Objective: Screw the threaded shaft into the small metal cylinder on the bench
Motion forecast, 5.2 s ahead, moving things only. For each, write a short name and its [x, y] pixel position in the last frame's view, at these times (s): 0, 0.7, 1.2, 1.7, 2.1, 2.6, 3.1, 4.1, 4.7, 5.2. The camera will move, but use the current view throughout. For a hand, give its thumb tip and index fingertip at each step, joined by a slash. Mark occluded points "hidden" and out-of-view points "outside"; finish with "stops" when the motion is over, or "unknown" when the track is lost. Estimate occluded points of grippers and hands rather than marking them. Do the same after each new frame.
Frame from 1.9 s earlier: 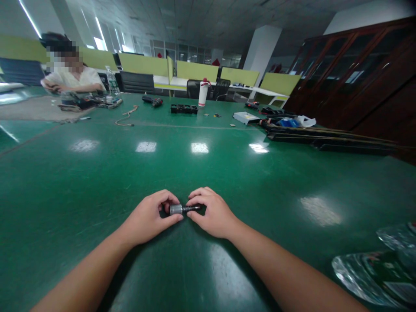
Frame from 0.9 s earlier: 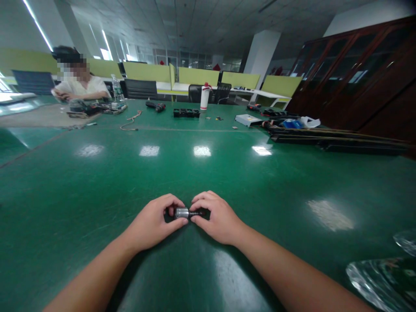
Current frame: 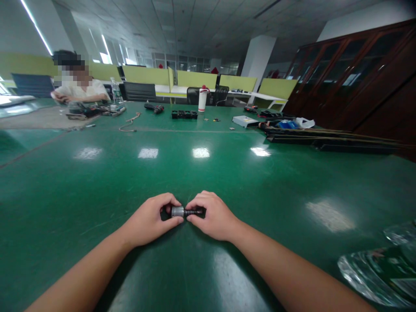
left hand: [182, 218]/[180, 213] [185, 218]/[183, 213] [184, 221]/[182, 216] [181, 220]/[182, 212] [178, 219]/[179, 210] [177, 215]/[179, 207] [177, 212]/[178, 205] [180, 218]/[182, 210] [182, 221]/[183, 213] [182, 221]/[182, 214]
right hand: [189, 218]/[186, 213] [191, 219]/[189, 213] [191, 221]/[189, 215] [191, 218]/[189, 214] [192, 218]/[190, 213] [195, 213]/[195, 210] [198, 209]/[198, 206] [193, 218]/[187, 211] [190, 220]/[186, 214] [190, 221]/[188, 216]

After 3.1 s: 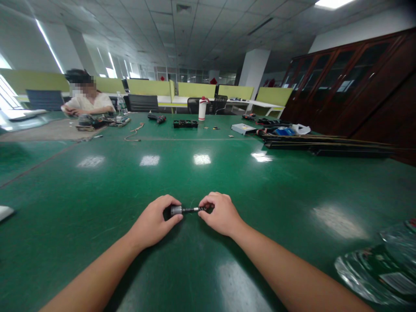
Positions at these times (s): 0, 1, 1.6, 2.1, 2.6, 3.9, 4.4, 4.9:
small silver metal cylinder: [176, 211] [182, 214] [183, 216] [182, 216] [182, 216] [178, 209] [179, 213] [181, 214]
left hand: [180, 215]/[181, 208] [184, 220]/[186, 213] [186, 223]/[186, 216] [185, 223]/[186, 217] [185, 222]/[186, 217] [182, 213]/[184, 207] [184, 215]/[186, 210] [185, 221]/[187, 214]
right hand: [200, 213]/[199, 210] [195, 221]/[190, 214] [193, 223]/[189, 217] [193, 223]/[191, 219] [194, 221]/[193, 218] [204, 209]/[201, 206] [195, 217]/[189, 209] [193, 221]/[189, 215]

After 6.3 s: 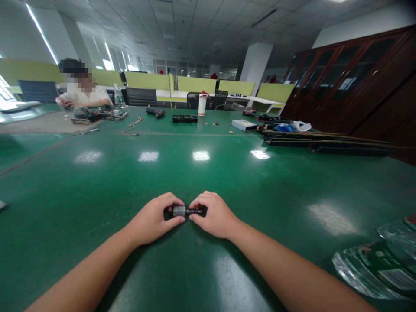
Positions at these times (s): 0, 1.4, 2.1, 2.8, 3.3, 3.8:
black threaded shaft: [196, 211] [197, 202] [193, 209] [195, 211] [195, 212] [194, 208]
right hand: [192, 217]/[190, 212] [202, 203]/[199, 201] [194, 212]/[187, 204] [191, 216]/[187, 211] [192, 217]/[189, 212] [194, 214]/[191, 210]

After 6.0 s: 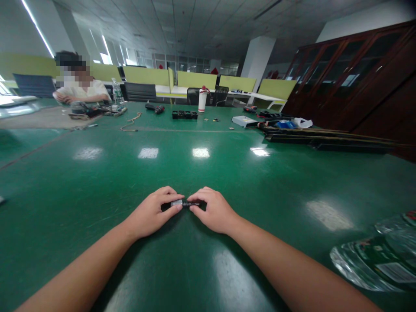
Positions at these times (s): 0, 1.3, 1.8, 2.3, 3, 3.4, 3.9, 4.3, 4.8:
left hand: [182, 206]/[189, 201] [183, 212]/[185, 203] [183, 210]/[184, 202] [183, 209]/[185, 201] [183, 210]/[184, 201] [183, 209]/[185, 201] [180, 204]/[180, 198] [181, 206]/[183, 199] [184, 208]/[188, 202]
right hand: [192, 208]/[187, 204] [193, 209]/[190, 206] [194, 206]/[191, 204] [195, 206]/[192, 202] [194, 206]/[191, 203] [194, 206]/[191, 203] [201, 199]/[197, 196] [195, 204]/[192, 200] [191, 208]/[187, 204]

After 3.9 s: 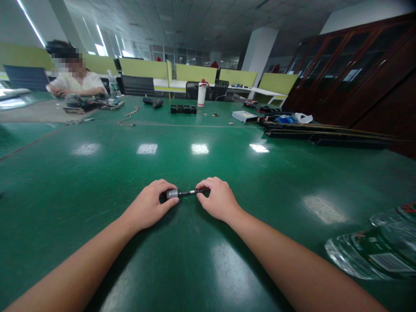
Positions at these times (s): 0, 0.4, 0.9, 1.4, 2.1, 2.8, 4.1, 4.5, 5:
black threaded shaft: [194, 192] [190, 195] [192, 199] stops
left hand: [178, 199]/[179, 193] [179, 201]/[181, 193] [182, 202]/[186, 197] stops
right hand: [199, 194]/[195, 191] [193, 199]/[190, 195] [189, 203]/[185, 198] stops

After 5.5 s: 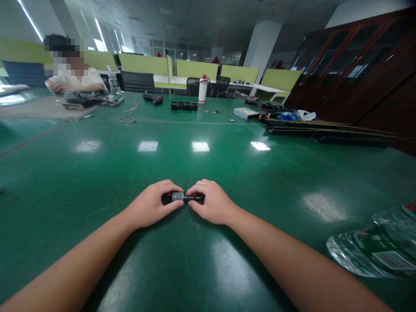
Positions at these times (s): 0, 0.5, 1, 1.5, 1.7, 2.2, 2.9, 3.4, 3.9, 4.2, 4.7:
right hand: [191, 203]/[187, 198] [199, 194]/[198, 193] [197, 197]/[196, 195] [188, 203]/[186, 200] [190, 206]/[187, 201] [189, 205]/[186, 201] [190, 205]/[186, 200] [189, 205]/[186, 200] [189, 205]/[186, 200] [189, 205]/[186, 200] [194, 202]/[191, 199]

